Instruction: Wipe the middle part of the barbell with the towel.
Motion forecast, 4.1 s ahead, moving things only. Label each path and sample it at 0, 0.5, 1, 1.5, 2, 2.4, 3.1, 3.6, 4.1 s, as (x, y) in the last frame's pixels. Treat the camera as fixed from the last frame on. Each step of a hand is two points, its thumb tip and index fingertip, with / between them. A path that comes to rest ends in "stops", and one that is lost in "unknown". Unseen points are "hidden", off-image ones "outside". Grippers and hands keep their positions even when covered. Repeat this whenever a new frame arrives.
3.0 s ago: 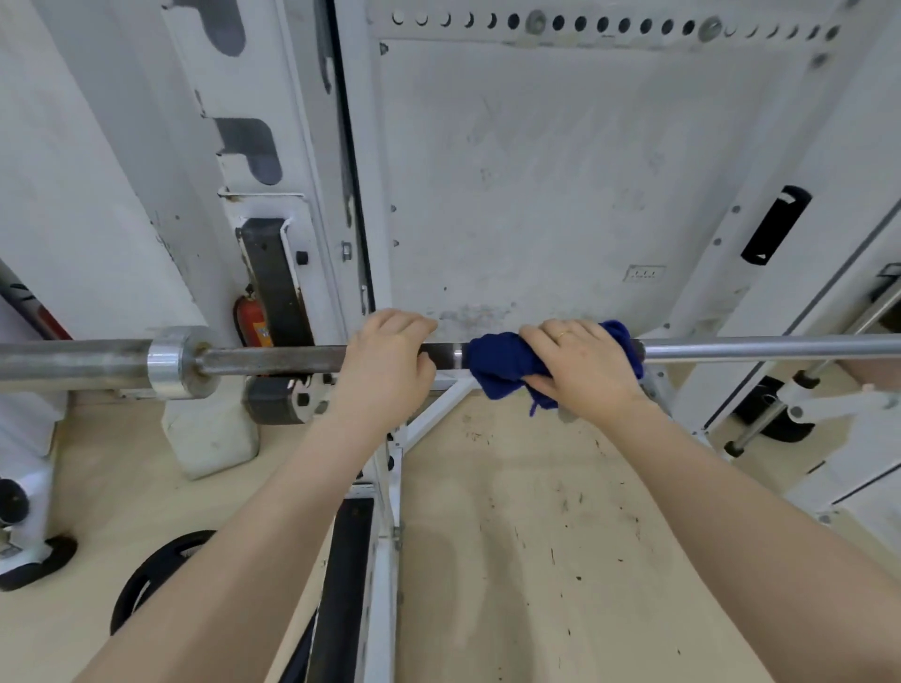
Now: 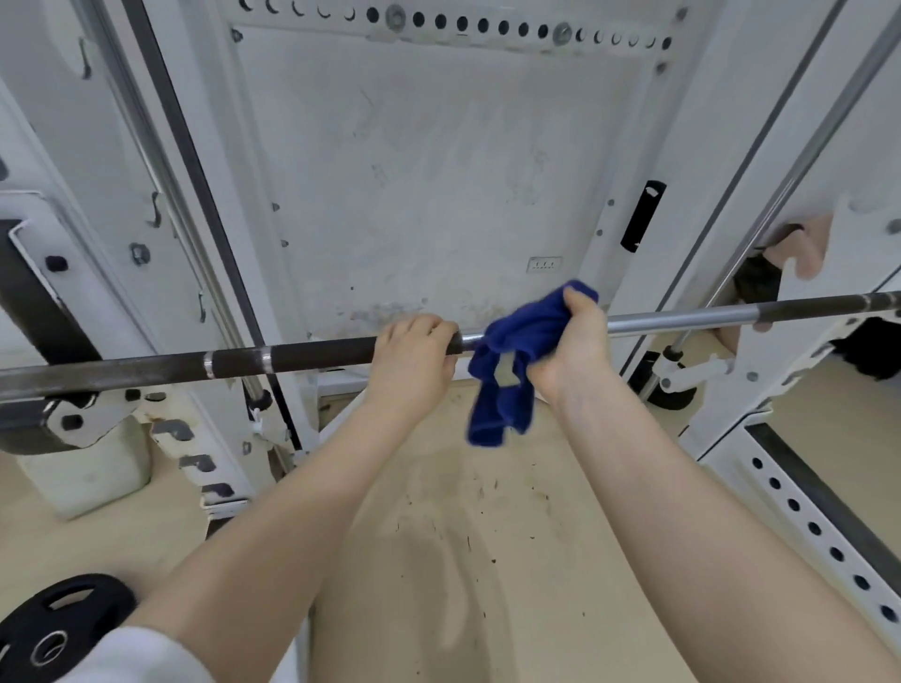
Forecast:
blue towel: (524, 345) (470, 377) (474, 354) (516, 351) (530, 357) (487, 358) (548, 351) (599, 383) (695, 329)
left hand: (448, 348)/(452, 322) (434, 344)/(441, 324) (434, 351)/(441, 339) (446, 356)/(441, 338) (455, 338)/(436, 318) (454, 336)/(437, 319) (470, 336)/(447, 291) (605, 326)/(610, 289) (640, 360)/(642, 330)
right hand: (553, 290)/(541, 309) (454, 307)/(472, 324) (460, 323)/(470, 345) (502, 303)/(503, 322) (518, 300)/(527, 324) (487, 325)/(500, 336) (556, 317)/(558, 318) (590, 337)/(590, 328) (691, 298)/(689, 318)

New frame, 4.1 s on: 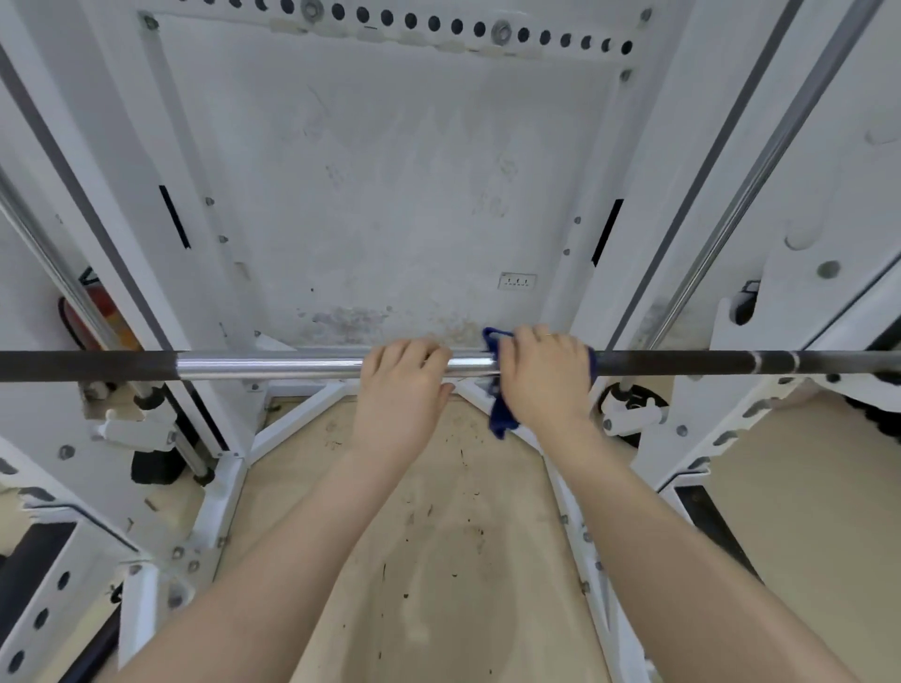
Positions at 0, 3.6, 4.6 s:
blue towel: (518, 375) (230, 419) (293, 376)
left hand: (437, 406)/(438, 370) (151, 371)/(161, 353) (149, 372)/(166, 343)
right hand: (509, 337)/(520, 360) (257, 348)/(245, 351) (255, 351)/(290, 368)

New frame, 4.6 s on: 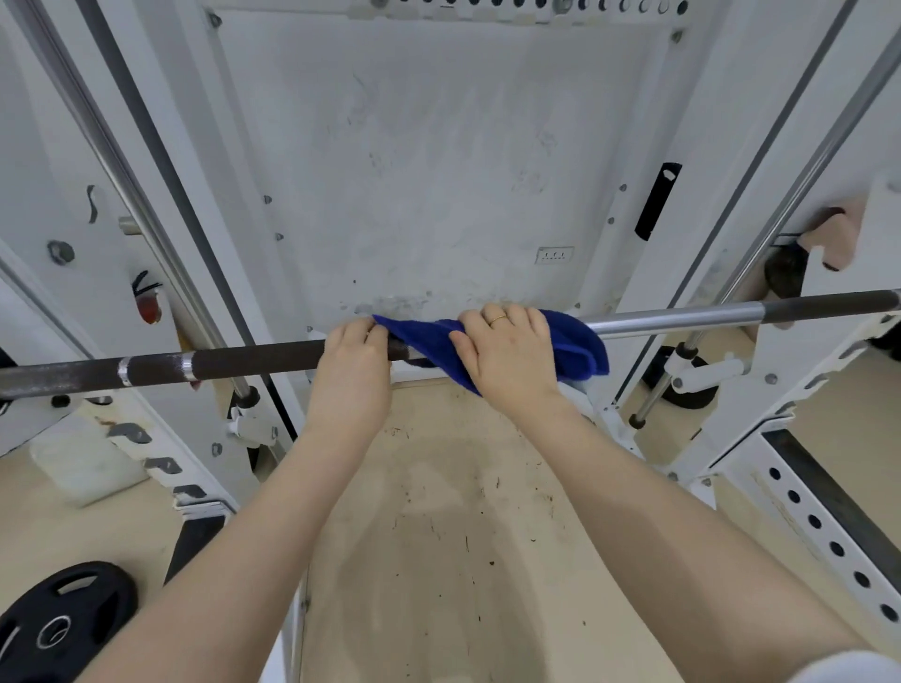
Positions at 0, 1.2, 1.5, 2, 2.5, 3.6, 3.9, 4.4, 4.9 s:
blue towel: (493, 349) (760, 332) (762, 323) (781, 320) (839, 316) (786, 329) (763, 351) (768, 338) (845, 320)
left hand: (377, 355)/(381, 328) (684, 343)/(691, 323) (670, 349)/(675, 322) (667, 347)/(680, 327) (748, 324)/(741, 283) (760, 312)/(742, 278) (744, 316)/(728, 305) (743, 313)/(728, 297) (805, 302)/(788, 274)
right hand: (463, 329)/(480, 343) (744, 290)/(735, 315) (716, 296)/(714, 324) (744, 295)/(743, 319) (754, 292)/(749, 312) (779, 304)/(762, 298) (729, 277)/(736, 303) (769, 265)/(778, 298) (789, 287)/(785, 309)

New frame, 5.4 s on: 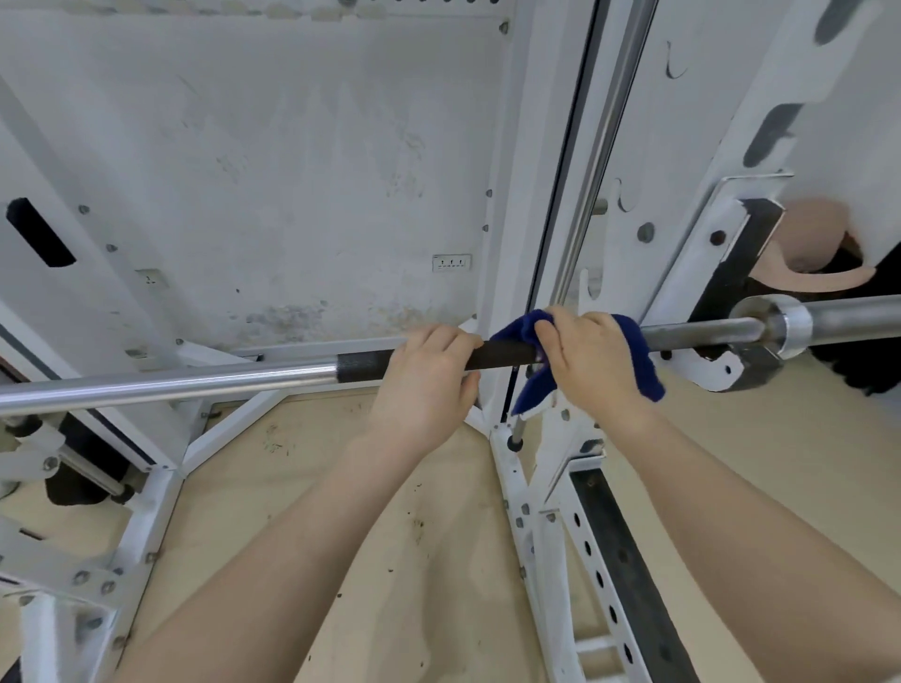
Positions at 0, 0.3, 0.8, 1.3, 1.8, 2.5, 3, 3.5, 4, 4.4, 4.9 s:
blue towel: (580, 358) (648, 363) (636, 368) (435, 397) (372, 465) (367, 398) (446, 390) (562, 372) (697, 317) (636, 410) (646, 384)
left hand: (470, 366)/(475, 338) (482, 381)/(485, 350) (481, 387)/(484, 357) (329, 329)/(353, 304) (306, 374)/(315, 363) (304, 367)/(317, 358) (389, 378)/(401, 341) (535, 351)/(558, 322) (595, 347)/(585, 330) stops
right hand: (543, 360)/(543, 337) (642, 331)/(644, 332) (620, 326)/(625, 333) (434, 322)/(406, 345) (413, 403)/(394, 409) (399, 386)/(393, 387) (481, 368)/(486, 372) (552, 372)/(549, 370) (649, 289)/(637, 285) (616, 339)/(609, 324) (661, 336)/(647, 319)

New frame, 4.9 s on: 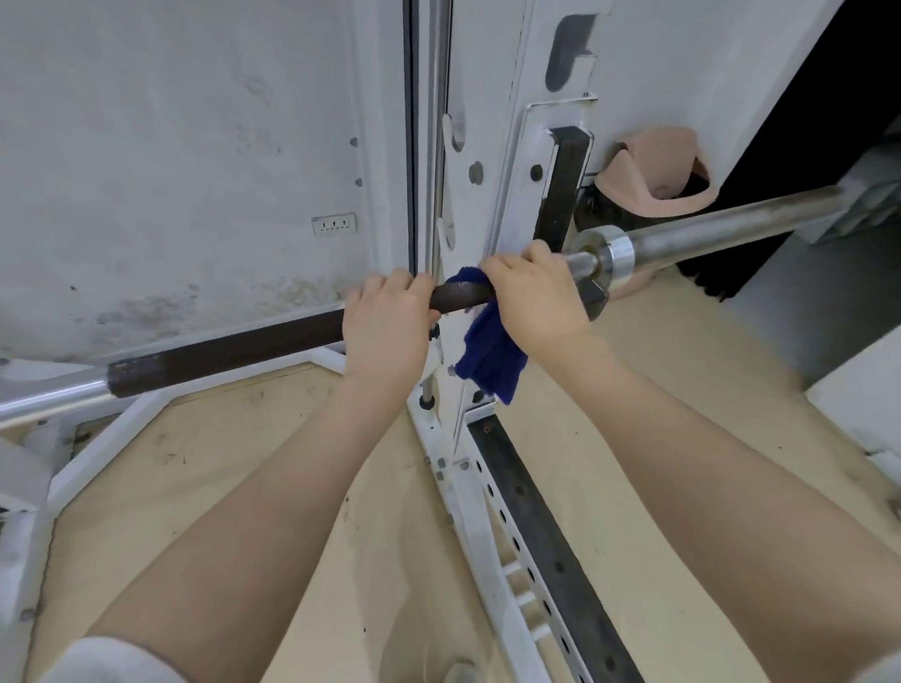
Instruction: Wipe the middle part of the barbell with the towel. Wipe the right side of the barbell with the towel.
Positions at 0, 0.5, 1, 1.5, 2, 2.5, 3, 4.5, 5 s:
blue towel: (493, 335) (507, 329) (492, 356) (581, 381) (745, 429) (723, 325) (659, 261) (762, 247) (799, 241)
left hand: (433, 301)/(421, 285) (431, 299)/(423, 279) (431, 300)/(424, 278) (583, 340)/(591, 276) (654, 306)/(664, 299) (659, 261)/(635, 208) (624, 268)/(614, 223) (776, 229)/(769, 190) (729, 271)/(726, 225)
right hand: (500, 284)/(487, 267) (535, 292)/(529, 275) (530, 306)/(524, 294) (634, 314)/(595, 287) (786, 343)/(738, 363) (751, 245)/(745, 237) (641, 224)/(616, 213) (756, 202)/(745, 195) (825, 184)/(796, 196)

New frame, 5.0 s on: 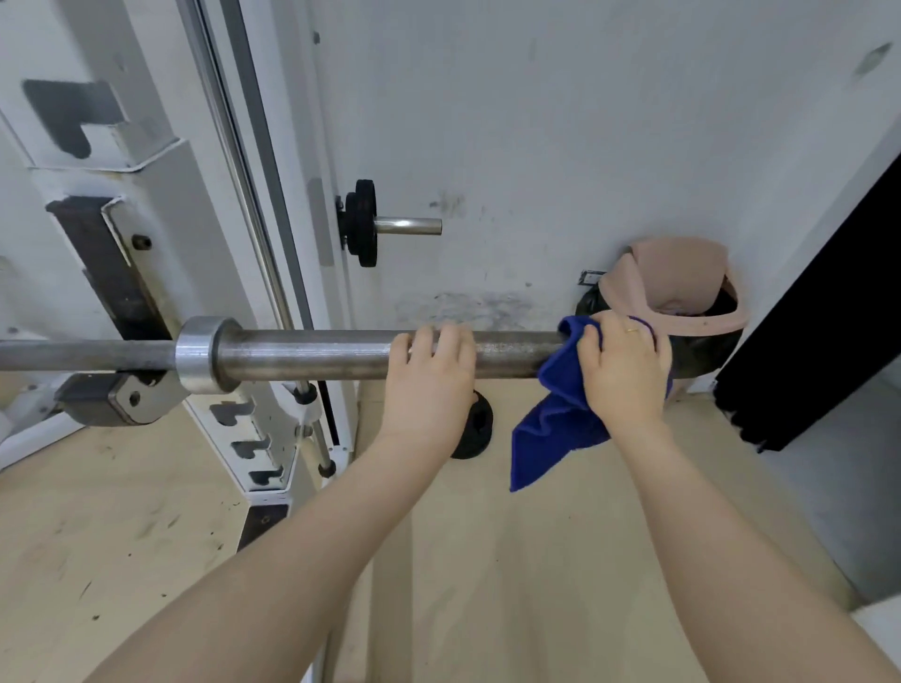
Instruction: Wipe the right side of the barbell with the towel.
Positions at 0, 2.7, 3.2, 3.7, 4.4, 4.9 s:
blue towel: (577, 394) hidden hidden (200, 413) (273, 404) (373, 380)
left hand: (454, 409)/(446, 349) (242, 383)/(235, 299) (194, 384)/(208, 327) (199, 379)/(206, 319) (194, 375)/(206, 317) (176, 383)/(198, 322)

